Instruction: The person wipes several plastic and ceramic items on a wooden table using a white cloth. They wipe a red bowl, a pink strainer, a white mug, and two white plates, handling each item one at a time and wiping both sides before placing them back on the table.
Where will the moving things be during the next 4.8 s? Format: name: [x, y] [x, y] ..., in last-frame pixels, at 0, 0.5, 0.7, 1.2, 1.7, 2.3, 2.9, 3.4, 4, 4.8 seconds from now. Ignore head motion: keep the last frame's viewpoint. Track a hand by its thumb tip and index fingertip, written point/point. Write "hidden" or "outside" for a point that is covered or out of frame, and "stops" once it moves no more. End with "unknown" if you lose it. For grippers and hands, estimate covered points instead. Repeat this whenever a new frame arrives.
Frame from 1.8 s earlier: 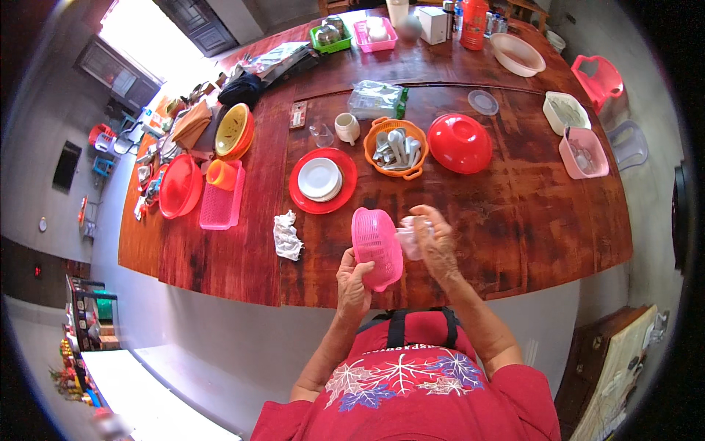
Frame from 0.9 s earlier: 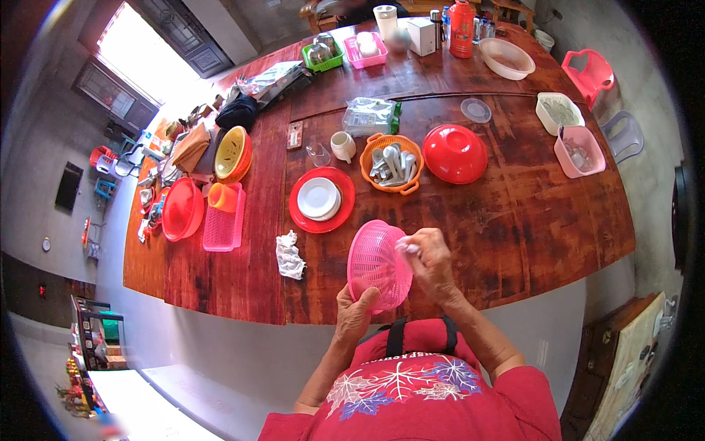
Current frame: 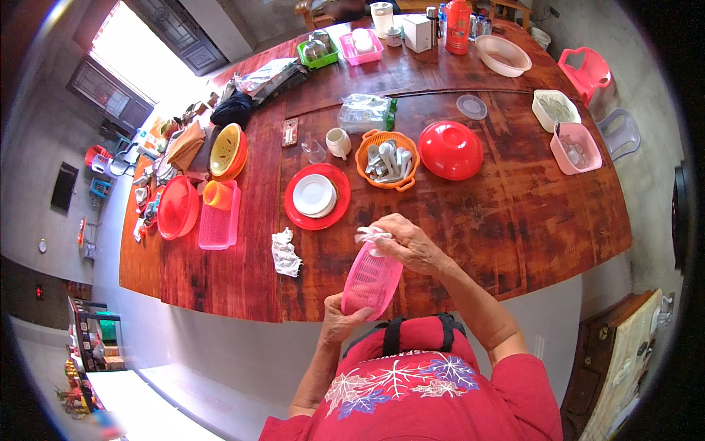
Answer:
pink round strainer: [371, 283] [365, 273] [352, 264] [377, 228] [367, 239] [370, 246] [375, 252] [369, 240] [364, 248] [372, 260]
white wiping cloth: [373, 237] [398, 234] [413, 256] [406, 248] [366, 297] [360, 252] [365, 289] [341, 269] [346, 277] [378, 287]
left hand: [371, 311]/[371, 299] [326, 296]/[344, 270] [315, 283]/[330, 259] [336, 266]/[335, 257] [351, 267]/[340, 246] [342, 262]/[340, 247] [340, 263]/[335, 245] [326, 260]/[336, 247] [332, 261]/[326, 243] [341, 265]/[337, 248]
right hand: [383, 234]/[376, 229] [399, 233]/[392, 230] [411, 245]/[404, 243] [400, 249]/[396, 239] [367, 302]/[362, 285] [369, 269]/[361, 254] [373, 295]/[370, 285] [349, 282]/[337, 273] [352, 289]/[343, 281] [382, 300]/[378, 294]

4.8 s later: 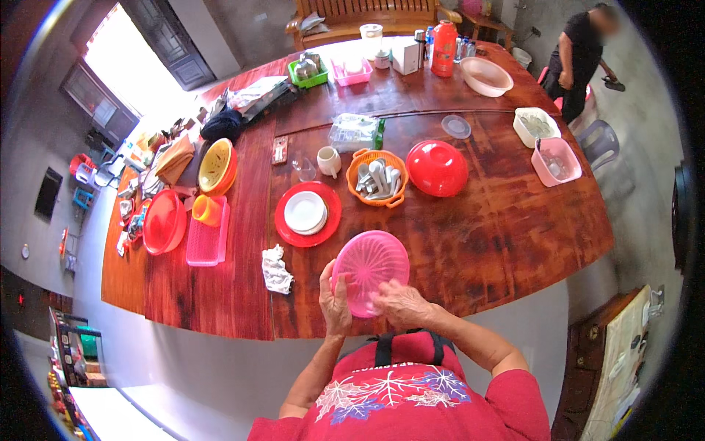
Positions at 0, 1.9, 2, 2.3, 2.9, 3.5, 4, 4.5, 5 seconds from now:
pink round strainer: [370, 271] [395, 191] [393, 187] [387, 178] [378, 178] stops
white wiping cloth: [376, 298] [424, 213] [422, 209] [410, 200] [418, 206] [455, 295] [435, 230] [403, 189] [381, 221]
white ceramic mug: [328, 161] [328, 161] [328, 161] [328, 161] [328, 161] [326, 159] [336, 156] [395, 197] [392, 190]
left hand: [342, 276]/[336, 260] [356, 279]/[358, 282] [357, 284]/[359, 288] [354, 288]/[355, 292] [335, 204]/[330, 205] [335, 175]/[338, 179] [338, 189]/[344, 192] [389, 234]/[402, 237] [373, 230]/[385, 222]
right hand: [380, 310]/[376, 305] [420, 204]/[415, 203] [420, 197]/[415, 196] [409, 188]/[407, 186] [417, 199]/[420, 194] [453, 289]/[453, 287] [435, 227]/[434, 224] [403, 189]/[399, 179] [384, 237]/[381, 211]

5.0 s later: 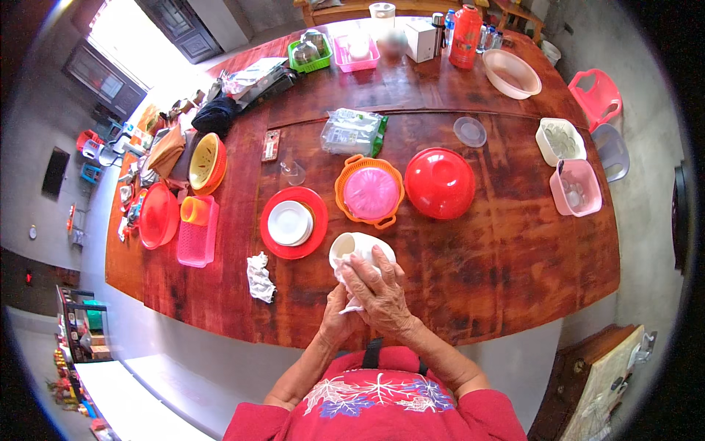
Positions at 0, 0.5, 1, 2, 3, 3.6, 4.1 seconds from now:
white wiping cloth: [348, 278] [389, 249] [381, 269] [336, 287] [376, 270] [352, 291] [369, 282]
white ceramic mug: [359, 255] [371, 278] [348, 280] [335, 272] [364, 314] [359, 307] [358, 306]
left hand: [343, 278]/[359, 267] [353, 293]/[360, 297] [320, 280]/[327, 256] [307, 275]/[327, 259] [358, 331]/[330, 263] [374, 319]/[332, 262] [349, 315]/[326, 262]
right hand: [351, 293]/[348, 270] [391, 241]/[379, 244] [375, 271]/[378, 255] [342, 303]/[341, 274] [377, 276]/[373, 272] [361, 291]/[357, 276] [376, 286]/[371, 274]

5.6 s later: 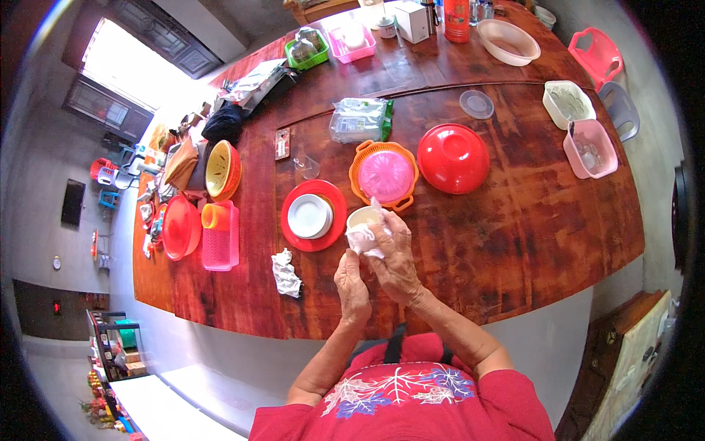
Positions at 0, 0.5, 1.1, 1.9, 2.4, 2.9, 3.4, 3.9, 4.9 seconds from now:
white wiping cloth: [366, 237] [358, 262] [378, 244] [377, 226] [368, 240] [401, 244] [388, 261] [402, 289] [445, 252]
white ceramic mug: [367, 227] [361, 228] [349, 235] [369, 258] [371, 273] [368, 251] [369, 239] [394, 257] [427, 241]
left hand: [351, 251]/[362, 241] [335, 253]/[350, 242] [322, 255]/[335, 236] [335, 271]/[348, 255] [334, 283]/[350, 267] [330, 263]/[350, 248] [364, 263]/[372, 270] [394, 283]/[394, 286] [398, 281]/[391, 267]
right hand: [370, 251]/[370, 224] [367, 271]/[365, 245] [389, 231]/[372, 222] [376, 217]/[368, 220] [370, 239]/[359, 238] [395, 246]/[366, 248] [388, 258]/[373, 255] [399, 280]/[394, 265] [440, 251]/[442, 239]

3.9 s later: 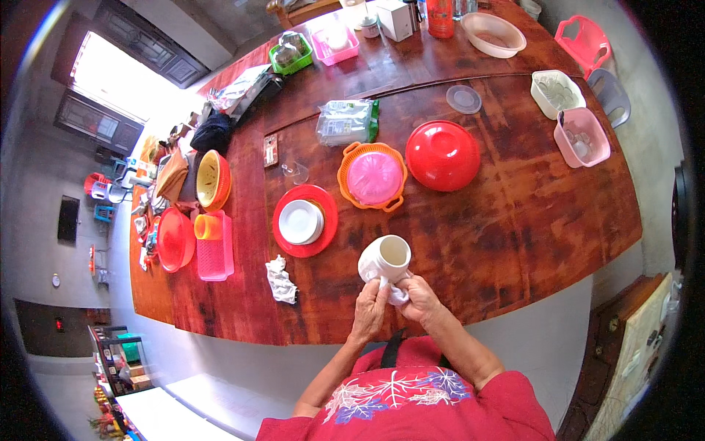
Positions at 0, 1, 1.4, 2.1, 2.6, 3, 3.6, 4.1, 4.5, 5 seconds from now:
white wiping cloth: [395, 292] [438, 251] [446, 212] [439, 211] [447, 267] [441, 276] [436, 277] [363, 244] [357, 294] [361, 273]
white ceramic mug: [384, 260] [419, 242] [426, 206] [420, 199] stops
white plate: [298, 222] [298, 222] [298, 222] [298, 222] [298, 222] [298, 222] [289, 227] [348, 259] [364, 270] [351, 273]
left hand: [386, 286]/[387, 289] [392, 283]/[384, 270] [387, 308]/[381, 301] [330, 275]/[317, 272] [300, 243]/[287, 248] [299, 240]/[289, 246] [289, 243]/[283, 245] [340, 268]/[339, 263] [341, 279]/[354, 267] [327, 274]/[339, 259]
right hand: [392, 283]/[386, 269] [433, 250]/[435, 238] [440, 214]/[444, 206] [434, 203]/[441, 202] [447, 256]/[448, 256] [440, 269]/[442, 269] [433, 269]/[434, 268] [377, 253]/[367, 231] [369, 302]/[356, 285] [362, 285]/[368, 257]

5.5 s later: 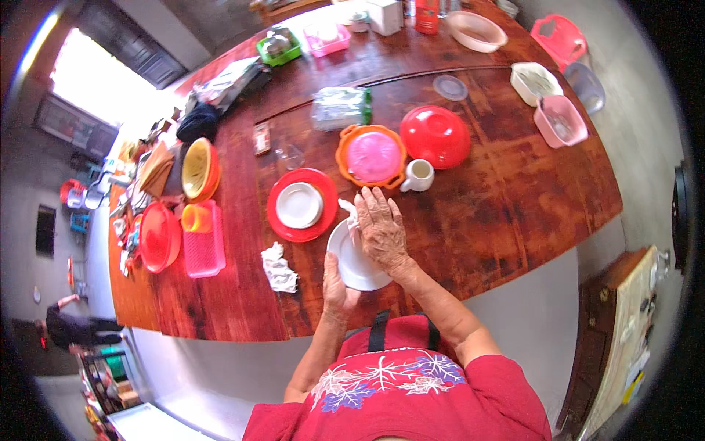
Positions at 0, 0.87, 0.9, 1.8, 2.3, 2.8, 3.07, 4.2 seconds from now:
white wiping cloth: [352, 215] [290, 270] [293, 264] [303, 267] [326, 320] [297, 258] [338, 251] [324, 286]
white plate: [360, 255] [326, 292] [320, 294] [313, 297] [304, 286] [326, 298] [308, 287] [336, 315]
left hand: [329, 251]/[346, 233] [286, 294]/[305, 272] [284, 295]/[303, 271] [284, 295]/[298, 273] [273, 293]/[292, 271] [293, 290]/[304, 273] [294, 285]/[290, 275] [336, 291]/[347, 288]
right hand: [355, 229]/[357, 201] [306, 278]/[291, 258] [310, 276]/[296, 254] [311, 273]/[303, 248] [336, 314]/[325, 307] [302, 274]/[297, 262] [341, 254]/[343, 241] [316, 281]/[315, 264]

